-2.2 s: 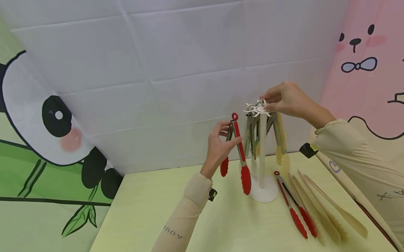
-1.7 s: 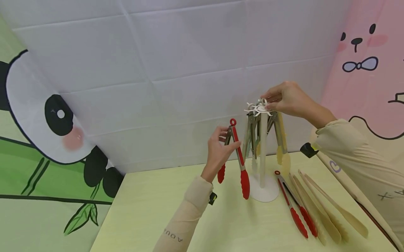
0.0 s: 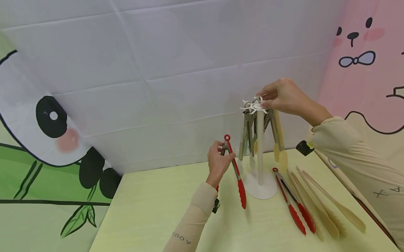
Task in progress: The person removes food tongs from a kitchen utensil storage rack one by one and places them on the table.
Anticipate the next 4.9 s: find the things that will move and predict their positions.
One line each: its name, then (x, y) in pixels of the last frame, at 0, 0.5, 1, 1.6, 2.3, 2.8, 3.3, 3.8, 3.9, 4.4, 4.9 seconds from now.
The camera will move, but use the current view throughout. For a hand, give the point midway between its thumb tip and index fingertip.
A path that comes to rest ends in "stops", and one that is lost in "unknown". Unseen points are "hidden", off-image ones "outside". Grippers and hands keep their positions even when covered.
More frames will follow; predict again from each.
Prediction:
red-tipped steel tongs: (234, 171) (233, 176) (234, 178) (235, 182) (234, 186) (235, 188) (236, 189) (234, 190) (234, 191) stops
left hand: (224, 150) (223, 155) (224, 157) (224, 161) (224, 164) (225, 167) (225, 169) (222, 170) (222, 171) (220, 173) (219, 172)

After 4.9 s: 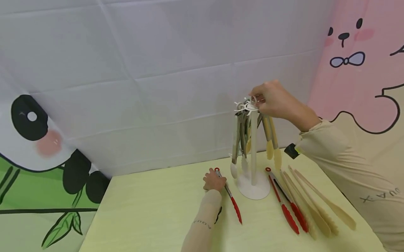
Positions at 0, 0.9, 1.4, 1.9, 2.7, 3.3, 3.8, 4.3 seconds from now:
red-tipped steel tongs: (229, 195) (226, 197) (217, 197) stops
left hand: (213, 174) (211, 174) (210, 165) (213, 159) (213, 148) (222, 138) (229, 134) (231, 133)

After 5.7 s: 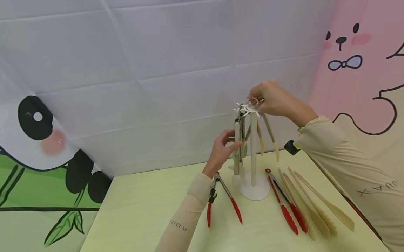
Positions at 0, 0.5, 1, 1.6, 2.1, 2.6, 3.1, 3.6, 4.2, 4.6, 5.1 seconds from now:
white-tipped steel tongs: (237, 150) (236, 152) (236, 153) (231, 154) (227, 154) (223, 158) (218, 160) (213, 164) (209, 169) (206, 172) (202, 175)
left hand: (234, 136) (234, 138) (232, 138) (228, 137) (223, 136) (219, 138) (214, 140) (209, 141) (204, 145) (201, 147) (197, 148)

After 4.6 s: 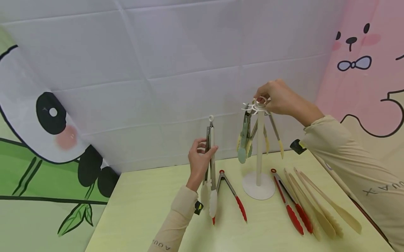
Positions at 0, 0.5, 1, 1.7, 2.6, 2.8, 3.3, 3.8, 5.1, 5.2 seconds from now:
white-tipped steel tongs: (211, 167) (206, 169) (205, 173) (202, 178) (202, 185) (202, 187) (203, 190) (203, 193) (206, 200) (206, 200)
left hand: (207, 143) (203, 144) (201, 148) (199, 153) (198, 160) (198, 162) (198, 165) (198, 167) (199, 174) (199, 174)

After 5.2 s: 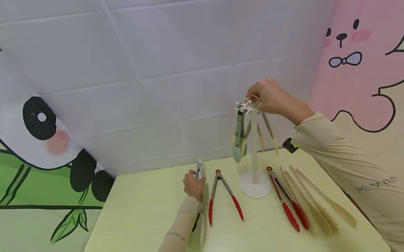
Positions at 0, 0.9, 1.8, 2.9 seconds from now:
white rotating utensil rack: (254, 146) (247, 142) (257, 148) (247, 141)
left hand: (195, 174) (194, 173) (196, 183) (192, 158)
right hand: (248, 101) (242, 99) (243, 101) (241, 96)

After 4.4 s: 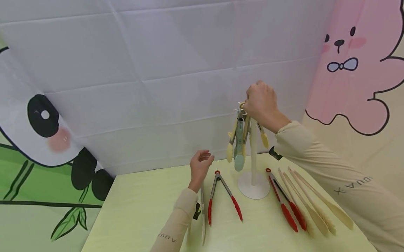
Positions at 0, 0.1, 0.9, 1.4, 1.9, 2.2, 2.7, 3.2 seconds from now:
mint green tongs: (239, 141) (239, 141) (239, 141) (239, 141) (239, 141) (239, 141) (242, 144) (244, 148)
left hand: (206, 154) (208, 152) (221, 143) (228, 142) (229, 141) (233, 139) (237, 143) (238, 147)

